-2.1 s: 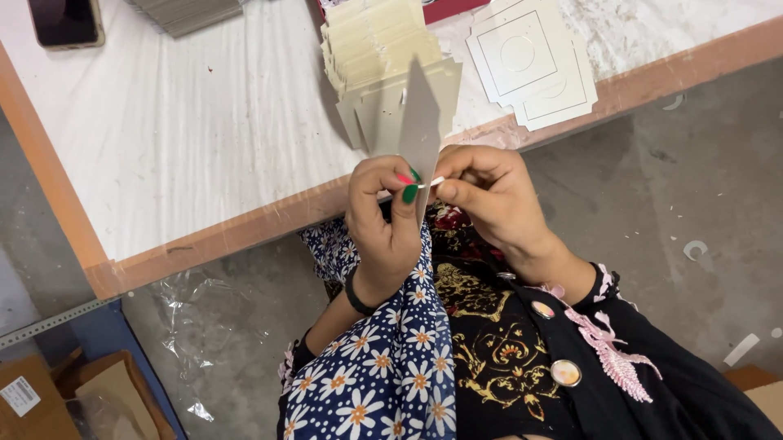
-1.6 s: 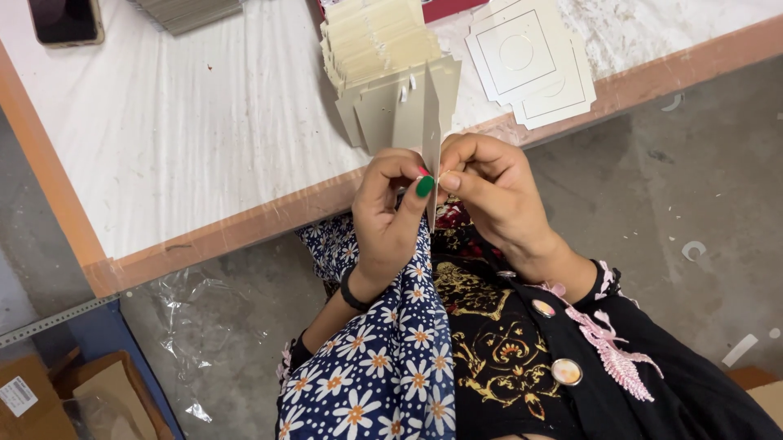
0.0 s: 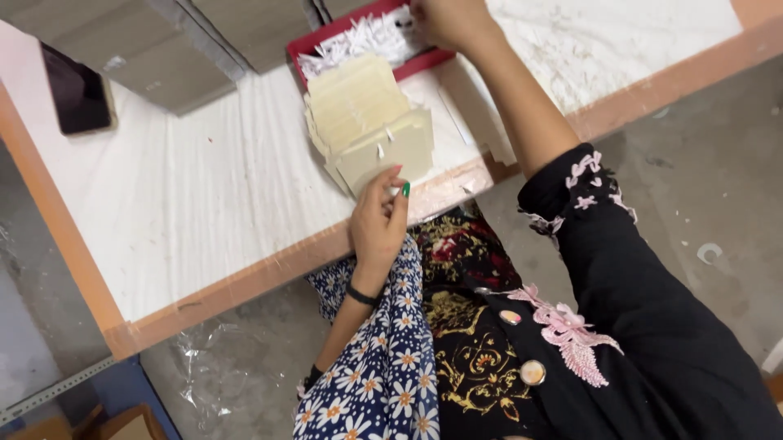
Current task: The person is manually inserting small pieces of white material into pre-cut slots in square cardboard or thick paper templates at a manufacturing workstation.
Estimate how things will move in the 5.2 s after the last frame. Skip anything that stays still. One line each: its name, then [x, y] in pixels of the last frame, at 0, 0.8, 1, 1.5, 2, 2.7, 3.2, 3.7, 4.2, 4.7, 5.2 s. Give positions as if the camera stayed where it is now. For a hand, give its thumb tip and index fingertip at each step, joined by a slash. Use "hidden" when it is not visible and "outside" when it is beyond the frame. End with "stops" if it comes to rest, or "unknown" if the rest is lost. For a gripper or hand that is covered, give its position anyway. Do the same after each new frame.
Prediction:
cream notched card: [477, 108] [477, 108] [477, 108] [477, 108] [477, 108] [477, 108] [483, 99] [485, 123] [422, 198] [425, 192] [419, 198]
small white ribbon piece: hidden [423, 18] [425, 57] [432, 192] [435, 210] hidden hidden hidden [427, 204] [418, 211] [428, 194]
left hand: [402, 194]/[395, 168] [378, 194]/[373, 168] [379, 193]/[376, 168] [444, 221]/[442, 216] [428, 211]/[408, 184] [406, 198]/[388, 162] [405, 196]/[394, 172] [417, 206]/[403, 171] [396, 211]/[396, 194] [407, 214]/[402, 201] [397, 213]/[389, 194]
right hand: [422, 24]/[419, 16] [428, 21]/[426, 21] [434, 8]/[447, 15] [438, 192]/[435, 193] [429, 235]/[426, 208] [478, 67]/[484, 60] [482, 67]/[483, 61] [510, 76]/[512, 77] [431, 204]/[434, 198] [422, 213]/[425, 205] [436, 198]/[437, 195]

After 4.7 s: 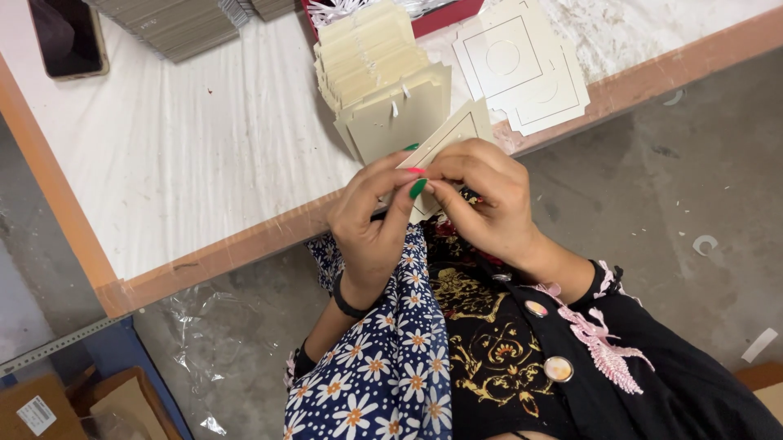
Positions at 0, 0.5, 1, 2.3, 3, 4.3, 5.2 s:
cream notched card: [443, 149] [432, 158] [442, 153] [415, 152] [406, 149] [412, 141] [393, 128]
small white ribbon piece: [425, 178] [437, 160] [436, 159] [424, 190] [429, 181] [388, 122] [388, 122]
left hand: [413, 181]/[409, 166] [402, 180]/[395, 158] [408, 191]/[411, 180] [408, 191]/[398, 185] [417, 184]/[406, 179] [431, 176]/[430, 158] [407, 172]/[417, 171]
right hand: [430, 180]/[433, 172] [445, 164]/[447, 161] [443, 164]/[449, 164] [435, 192]/[433, 181] [431, 205]/[429, 179] outside [442, 192]/[444, 172]

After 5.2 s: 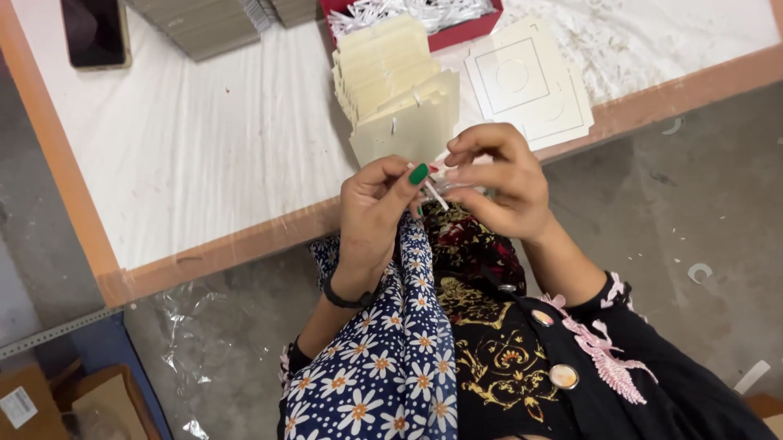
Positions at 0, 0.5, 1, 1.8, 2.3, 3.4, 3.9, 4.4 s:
cream notched card: [513, 76] [513, 76] [513, 76] [499, 77] [517, 112] [459, 146] [468, 150] [471, 150]
small white ribbon piece: [434, 193] [437, 175] [431, 179] hidden hidden [438, 183] [465, 159] [465, 162]
left hand: [416, 172]/[426, 172] [423, 188]/[429, 167] [420, 183]/[423, 171] [394, 166]/[396, 145] [440, 174]/[427, 133] [423, 180]/[419, 172] [428, 187]/[427, 168] [429, 186]/[436, 171]
right hand: [450, 192]/[454, 173] [444, 187]/[444, 176] [432, 201]/[439, 166] [509, 36]/[518, 29] [550, 67]/[559, 71] [439, 193]/[443, 176] [473, 164]/[477, 165] [474, 159]/[478, 163]

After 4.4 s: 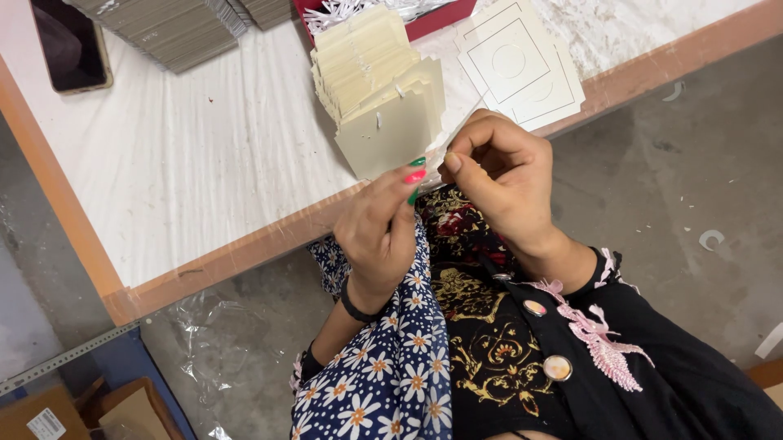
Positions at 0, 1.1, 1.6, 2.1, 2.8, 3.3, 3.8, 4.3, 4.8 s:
cream notched card: [445, 149] [397, 155] [417, 131] [417, 155] [386, 146] [375, 156] [393, 155] [394, 137] [393, 136]
small white ribbon piece: [442, 161] [414, 184] [410, 182] [424, 182] [419, 184] [424, 181] [402, 143] [389, 125] [389, 125]
left hand: [408, 188]/[410, 174] [394, 180]/[387, 175] [389, 183]/[387, 176] [413, 181]/[406, 179] [402, 187]/[393, 182] [409, 188]/[399, 179] [424, 193]/[416, 180] [417, 180]/[409, 156] [404, 168]/[408, 151]
right hand: [451, 157]/[455, 161] [423, 204]/[419, 182] [425, 186]/[425, 175] [433, 183]/[432, 182] [428, 201]/[427, 177] [439, 187]/[453, 159] [414, 127]/[408, 106] outside outside

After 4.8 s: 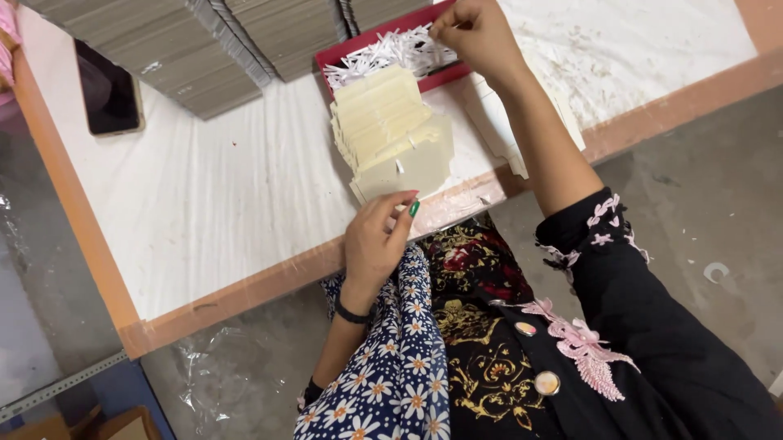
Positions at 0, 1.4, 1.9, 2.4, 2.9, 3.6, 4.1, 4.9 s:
cream notched card: [493, 112] [493, 112] [493, 112] [493, 112] [489, 126] [491, 229] [504, 214] [495, 224]
small white ribbon piece: [433, 37] [440, 264] [431, 244] [416, 249] [458, 231] [532, 200] [493, 217] [441, 239]
left hand: [410, 209]/[414, 193] [450, 285]/[446, 288] [425, 248]/[418, 248] [409, 243]/[366, 213] [383, 226]/[367, 202] [440, 225]/[433, 204] [431, 237]/[427, 227] [413, 236]/[407, 231]
right hand: [434, 35]/[433, 36] [439, 254]/[431, 257] [437, 247]/[434, 232] [422, 252]/[420, 242] [488, 92]/[491, 90] [519, 203]/[521, 198] [451, 244]/[454, 233] [445, 249]/[450, 239]

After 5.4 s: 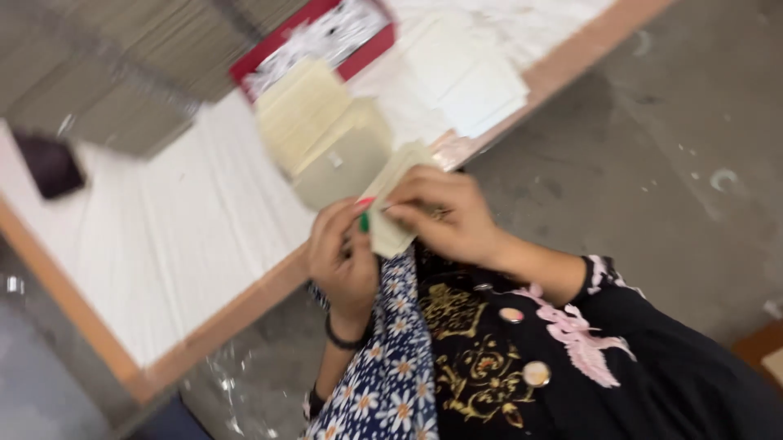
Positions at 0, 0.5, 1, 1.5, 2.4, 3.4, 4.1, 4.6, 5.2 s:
cream notched card: [394, 196] [373, 187] [372, 188] [369, 191] [372, 188] [328, 164] [304, 175] [343, 186] [338, 205]
small white ribbon piece: [382, 207] [374, 202] [377, 204] [385, 187] [387, 193] [397, 199] [372, 225] [363, 221] [370, 220]
left hand: [359, 218]/[362, 202] [369, 211]/[360, 197] [362, 208]/[357, 201] [359, 213]/[344, 198] [367, 218]/[365, 213] [386, 226]/[381, 219] [356, 215]/[344, 217] [349, 225]/[340, 220] [364, 223]/[353, 219]
right hand: [395, 211]/[391, 204] [385, 205]/[382, 197] [380, 220]/[375, 198] [394, 189]/[398, 189] [394, 193]/[394, 190] [403, 204]/[397, 195] [371, 238]/[370, 216] [375, 221]/[375, 214] [377, 252]/[367, 216]

